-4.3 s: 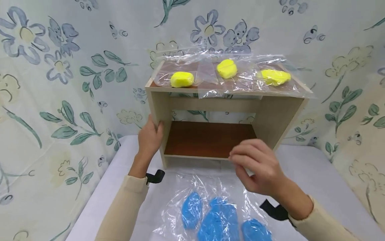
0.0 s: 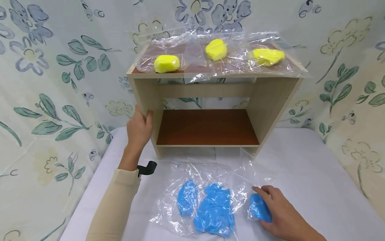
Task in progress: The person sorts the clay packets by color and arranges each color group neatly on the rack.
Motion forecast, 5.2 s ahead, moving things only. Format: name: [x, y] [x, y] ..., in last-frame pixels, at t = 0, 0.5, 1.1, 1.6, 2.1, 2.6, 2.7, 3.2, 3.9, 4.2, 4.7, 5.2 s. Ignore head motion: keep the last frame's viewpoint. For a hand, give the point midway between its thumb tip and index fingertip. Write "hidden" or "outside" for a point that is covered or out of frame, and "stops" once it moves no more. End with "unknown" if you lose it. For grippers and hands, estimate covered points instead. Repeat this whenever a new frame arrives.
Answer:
bagged small round blue clay: [261, 208] [258, 200] [227, 149] [231, 135] [235, 136] [239, 136] stops
right hand: [257, 207] [253, 202] [225, 152] [230, 134] [234, 135] [216, 183] [213, 195] [208, 210] [208, 216] [210, 215] [213, 214] [213, 213]

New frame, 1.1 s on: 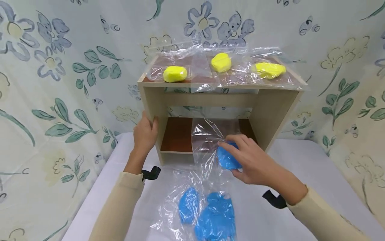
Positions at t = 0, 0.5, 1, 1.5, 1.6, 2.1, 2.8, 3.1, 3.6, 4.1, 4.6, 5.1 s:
bagged small round blue clay: [230, 156] [234, 143] [238, 144] stops
right hand: [228, 159] [233, 142] [237, 143] [218, 190] [215, 203] [209, 218] [209, 224] [211, 223] [215, 222] [214, 221] [215, 219] [217, 218]

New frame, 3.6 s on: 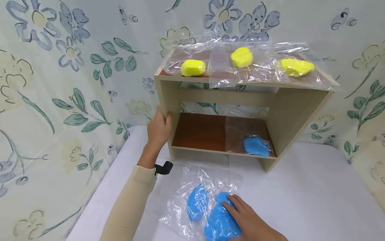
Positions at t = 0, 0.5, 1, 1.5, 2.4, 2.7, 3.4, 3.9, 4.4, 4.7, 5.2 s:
bagged large flat blue clay: [224, 219] [224, 219] [225, 219] [225, 219] [223, 220] [224, 216] [224, 209] [226, 199] [230, 186] [232, 165] [227, 138]
right hand: [225, 224] [224, 222] [225, 221] [227, 219] [239, 207] [237, 205] [235, 193] [238, 183] [243, 171] [246, 151] [241, 124]

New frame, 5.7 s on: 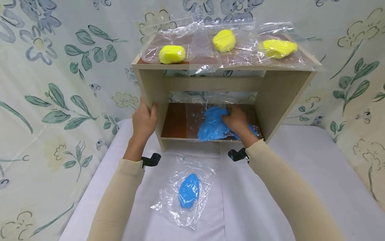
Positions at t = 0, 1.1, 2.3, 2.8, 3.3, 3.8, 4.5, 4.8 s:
bagged oval blue clay: [189, 191] [189, 191] [195, 188] [199, 189] [197, 193] [207, 193] [211, 191] [211, 192]
right hand: [230, 111] [214, 134] [191, 193] [197, 189] [192, 191] [203, 188] [209, 186] [208, 186]

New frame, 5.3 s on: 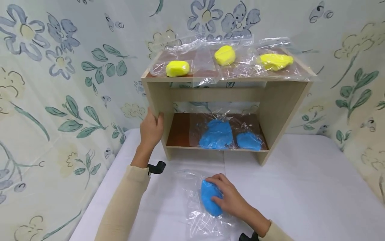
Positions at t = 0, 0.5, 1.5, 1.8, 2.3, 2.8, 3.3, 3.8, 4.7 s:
bagged oval blue clay: [212, 197] [212, 197] [219, 195] [217, 193] [217, 183] [215, 176] [219, 156] [204, 136] hidden
right hand: [211, 189] [220, 187] [225, 190] [221, 189] [222, 180] [221, 174] [224, 154] [209, 130] unknown

